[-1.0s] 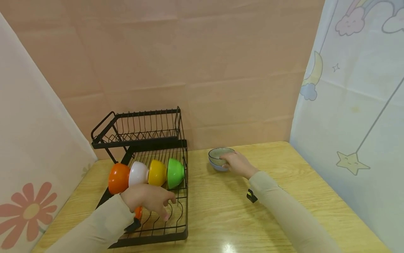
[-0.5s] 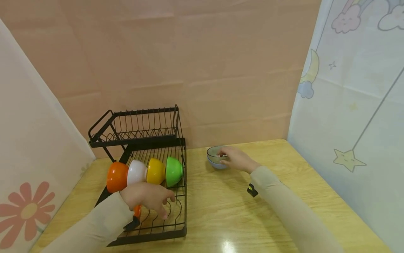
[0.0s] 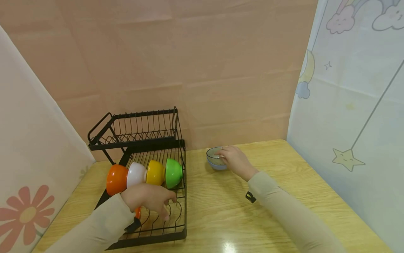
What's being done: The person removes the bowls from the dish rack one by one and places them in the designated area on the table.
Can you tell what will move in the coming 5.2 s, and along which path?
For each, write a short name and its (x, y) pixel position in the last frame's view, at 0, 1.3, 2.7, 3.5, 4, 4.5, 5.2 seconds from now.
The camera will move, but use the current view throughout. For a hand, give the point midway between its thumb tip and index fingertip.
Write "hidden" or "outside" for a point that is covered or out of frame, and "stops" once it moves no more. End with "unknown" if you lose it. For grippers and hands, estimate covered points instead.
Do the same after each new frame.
orange plastic bowl: (137, 214) (137, 214) (137, 214) (137, 214) (137, 214) (129, 214) (129, 213)
left hand: (173, 215) (174, 216) (178, 215) (160, 177) unknown
right hand: (220, 157) (221, 166) (227, 181) stops

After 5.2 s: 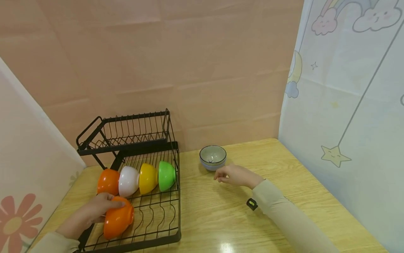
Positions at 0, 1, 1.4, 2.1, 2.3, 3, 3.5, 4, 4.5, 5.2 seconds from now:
orange plastic bowl: (118, 218) (118, 214) (127, 201) (165, 165) (177, 163) (189, 172) (192, 177) (192, 173) stops
left hand: (124, 208) (122, 203) (134, 190) (178, 183) (187, 183) (196, 192) (199, 197) (199, 194) stops
right hand: (219, 183) (220, 182) (220, 182) (217, 183) (216, 183) (219, 183) (220, 182) (219, 162) (210, 176) (206, 190)

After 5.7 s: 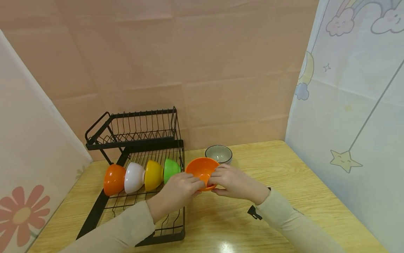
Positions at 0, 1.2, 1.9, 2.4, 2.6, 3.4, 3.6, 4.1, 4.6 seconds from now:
orange plastic bowl: (203, 174) (204, 173) (207, 172) (207, 172) (207, 172) (208, 173) (209, 176) (213, 182) (214, 184)
left hand: (206, 194) (208, 193) (201, 175) (177, 204) (178, 214) (178, 219) stops
right hand: (213, 191) (216, 190) (216, 189) (218, 189) (218, 189) (219, 189) (219, 191) (223, 198) (223, 198)

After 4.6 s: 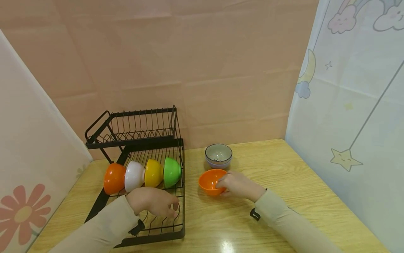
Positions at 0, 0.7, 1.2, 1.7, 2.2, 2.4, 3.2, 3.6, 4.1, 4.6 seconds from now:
left hand: (178, 218) (178, 219) (178, 219) (180, 218) (179, 218) (179, 217) (176, 204) (166, 165) (166, 167) (172, 171)
right hand: (223, 197) (226, 201) (223, 201) (224, 172) (237, 175) (239, 180) stops

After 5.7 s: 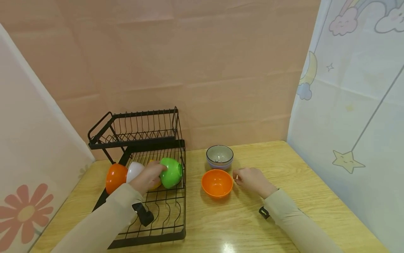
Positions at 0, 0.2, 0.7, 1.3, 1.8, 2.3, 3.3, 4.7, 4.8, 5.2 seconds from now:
green plastic bowl: (171, 173) (170, 173) (170, 169) (196, 167) (205, 172) stops
left hand: (165, 167) (164, 167) (165, 163) (194, 181) (202, 190) (203, 193) (203, 192) stops
right hand: (241, 182) (241, 182) (241, 182) (241, 182) (242, 182) (242, 178) (216, 188) (223, 188) stops

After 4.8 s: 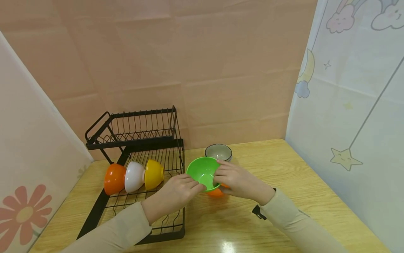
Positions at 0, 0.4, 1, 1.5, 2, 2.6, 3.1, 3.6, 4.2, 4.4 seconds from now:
left hand: (204, 191) (204, 191) (204, 191) (205, 191) (188, 167) (187, 186) (186, 194) stops

